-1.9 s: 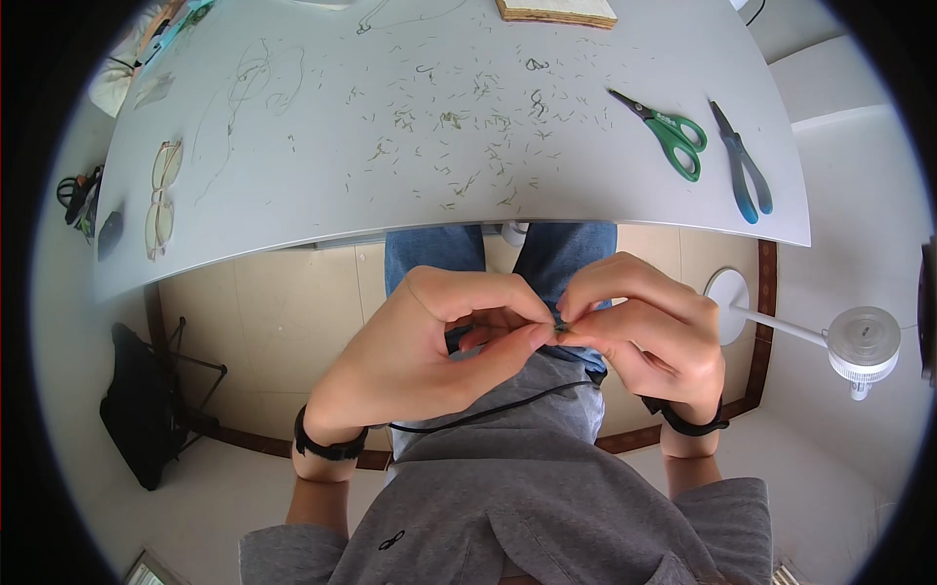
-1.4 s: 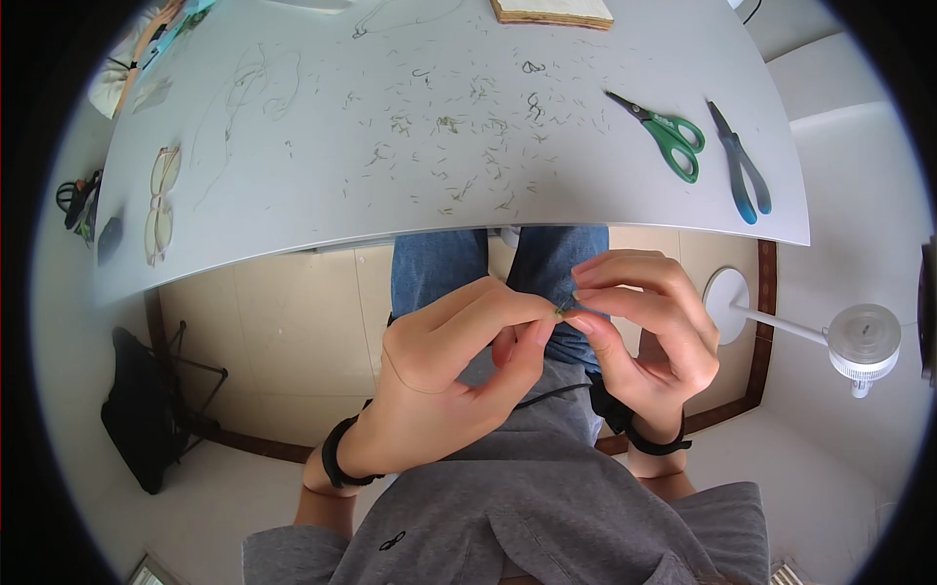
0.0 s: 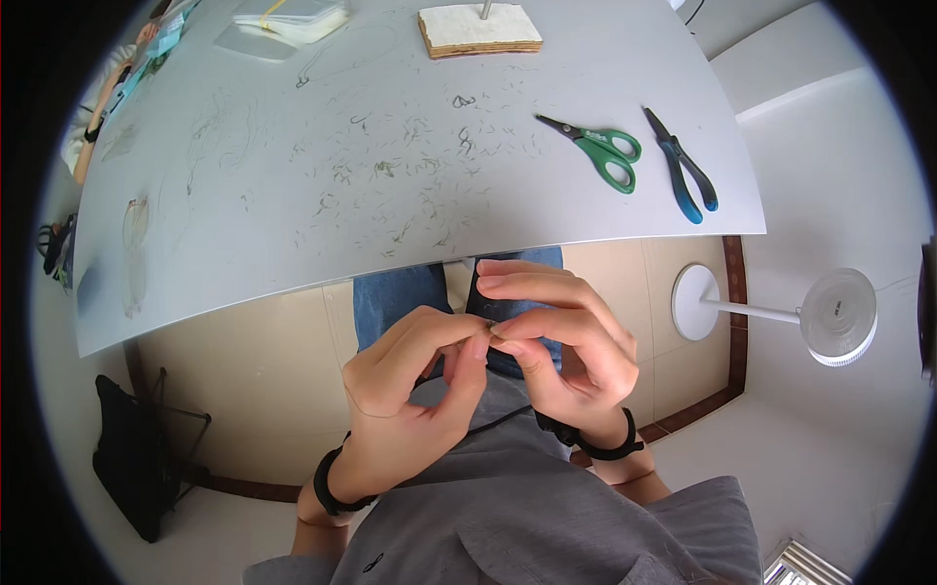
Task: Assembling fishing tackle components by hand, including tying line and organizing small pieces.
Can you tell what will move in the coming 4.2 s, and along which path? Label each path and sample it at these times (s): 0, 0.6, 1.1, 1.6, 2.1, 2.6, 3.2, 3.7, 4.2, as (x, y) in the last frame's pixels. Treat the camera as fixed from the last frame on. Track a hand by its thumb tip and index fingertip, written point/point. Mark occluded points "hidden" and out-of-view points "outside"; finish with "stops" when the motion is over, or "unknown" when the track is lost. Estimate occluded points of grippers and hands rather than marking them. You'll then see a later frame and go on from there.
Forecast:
fishing hooks tied on thin line: (490, 331) (454, 260) (462, 269) (474, 271) (458, 255) (440, 254) (428, 261) (420, 263) (515, 251)
black and blue pliers: (675, 158) (686, 154) (589, 268) (536, 287) (528, 282) (535, 281) (687, 158) stops
green-handled scissors: (593, 145) (593, 145) (593, 145) (593, 145) (593, 145) (593, 145) (593, 145) (610, 128) (570, 149)
left hand: (474, 339)/(482, 333) (451, 286)/(457, 277) (450, 296)/(457, 287) (460, 299)/(460, 291) (454, 290)/(454, 282) (438, 279)/(437, 276) (423, 283)/(434, 281) (415, 288)/(418, 284) (477, 262)/(497, 250)
right hand: (496, 334)/(517, 317) (687, 172)/(700, 178) (548, 331)/(578, 313) (529, 332)/(550, 317) (522, 314)/(560, 305) (534, 311)/(564, 301) (680, 162)/(695, 165) (631, 160)/(637, 137) (585, 201)/(611, 132)

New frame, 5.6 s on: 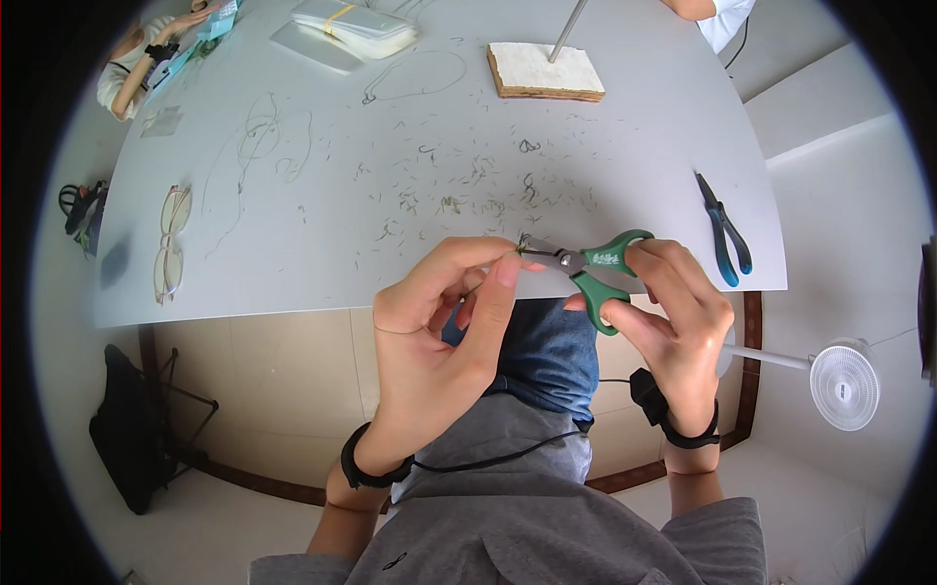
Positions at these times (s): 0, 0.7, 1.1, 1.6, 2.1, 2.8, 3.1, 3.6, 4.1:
fishing hooks tied on thin line: (521, 244) (524, 236) (523, 232) (518, 231) (519, 235) (519, 234) (523, 248) (524, 267) (552, 304)
green-handled scissors: (589, 268) (586, 264) (602, 243) (592, 247) (584, 254) (591, 252) (646, 192) (645, 198) (649, 201)
left hand: (508, 267)/(519, 259) (512, 258)/(523, 251) (508, 250)/(520, 249) (500, 253)/(510, 251) (503, 266)/(506, 253) (502, 255)/(508, 252) (501, 267)/(511, 272) (503, 280)/(522, 292) (533, 319)/(553, 319)
right hand: (593, 310)/(629, 261) (594, 306)/(625, 267) (607, 284)/(634, 256) (607, 288)/(638, 237) (601, 298)/(631, 243) (603, 292)/(628, 257) (665, 226)/(683, 205) (675, 221)/(677, 202) (570, 316)/(565, 292)

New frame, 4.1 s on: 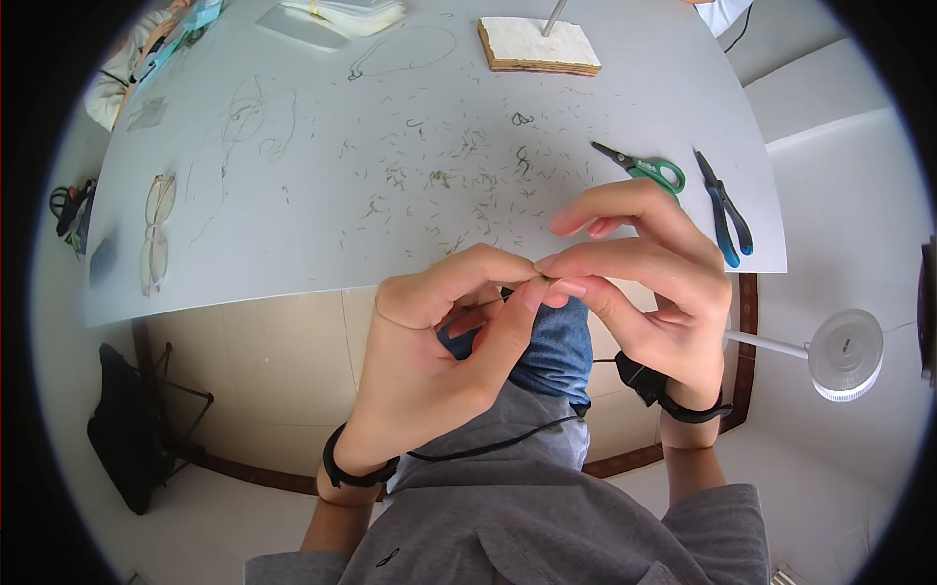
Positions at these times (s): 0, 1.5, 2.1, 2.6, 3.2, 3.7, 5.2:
fishing hooks tied on thin line: (546, 278) (620, 277) (767, 88) hidden hidden hidden hidden
left hand: (526, 294)/(547, 294) (433, 308)/(500, 259) (384, 73)/(428, 119) outside outside outside (343, 229)/(369, 191)
right hand: (565, 291)/(560, 265) (615, 267)/(632, 257) (779, 89)/(797, 87) unknown

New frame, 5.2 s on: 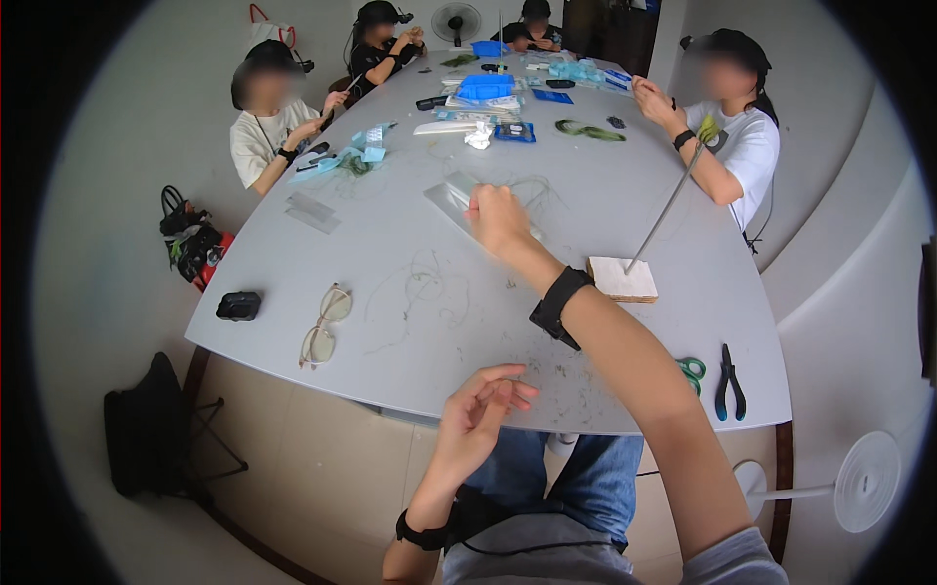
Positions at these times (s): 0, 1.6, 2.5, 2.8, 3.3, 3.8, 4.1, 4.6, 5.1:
clear plastic sleeve: (458, 197) (670, 116) (683, 93) (686, 82) (668, 135) (644, 194) (665, 196) (666, 192) (768, 64)
left hand: (507, 384)/(523, 365) (665, 99)/(656, 110) (688, 104)/(677, 116) (691, 114)/(680, 125) (663, 192)/(660, 189) (632, 252)/(628, 244) (673, 159)/(671, 145) (679, 141)/(674, 138) unknown
right hand: (481, 214)/(482, 214) (681, 154)/(672, 152) (679, 154)/(670, 156) (680, 156)/(671, 158) (682, 245)/(678, 222) (690, 257)/(684, 242) (699, 255)/(693, 246) (707, 257)/(700, 249) (744, 230)/(735, 222)

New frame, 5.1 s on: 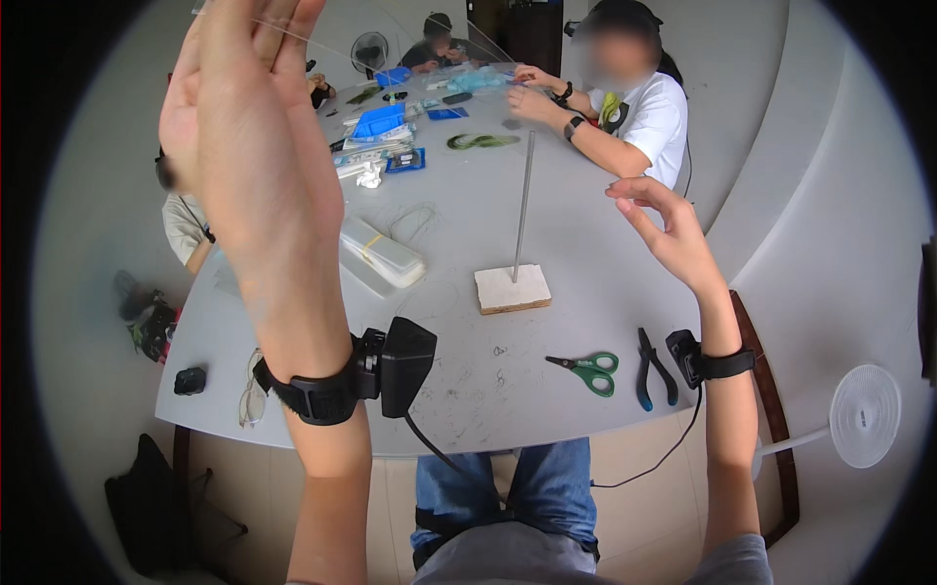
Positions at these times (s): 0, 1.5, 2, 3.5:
clear plastic sleeve: (366, 47) (235, 278) (227, 282) (227, 282)
left hand: outside (345, 407)/(325, 388) (322, 401)/(309, 383) (314, 399)/(307, 384)
right hand: (616, 205)/(609, 199) (247, 292)/(252, 288) (206, 196)/(224, 174) (412, 150)/(420, 149)

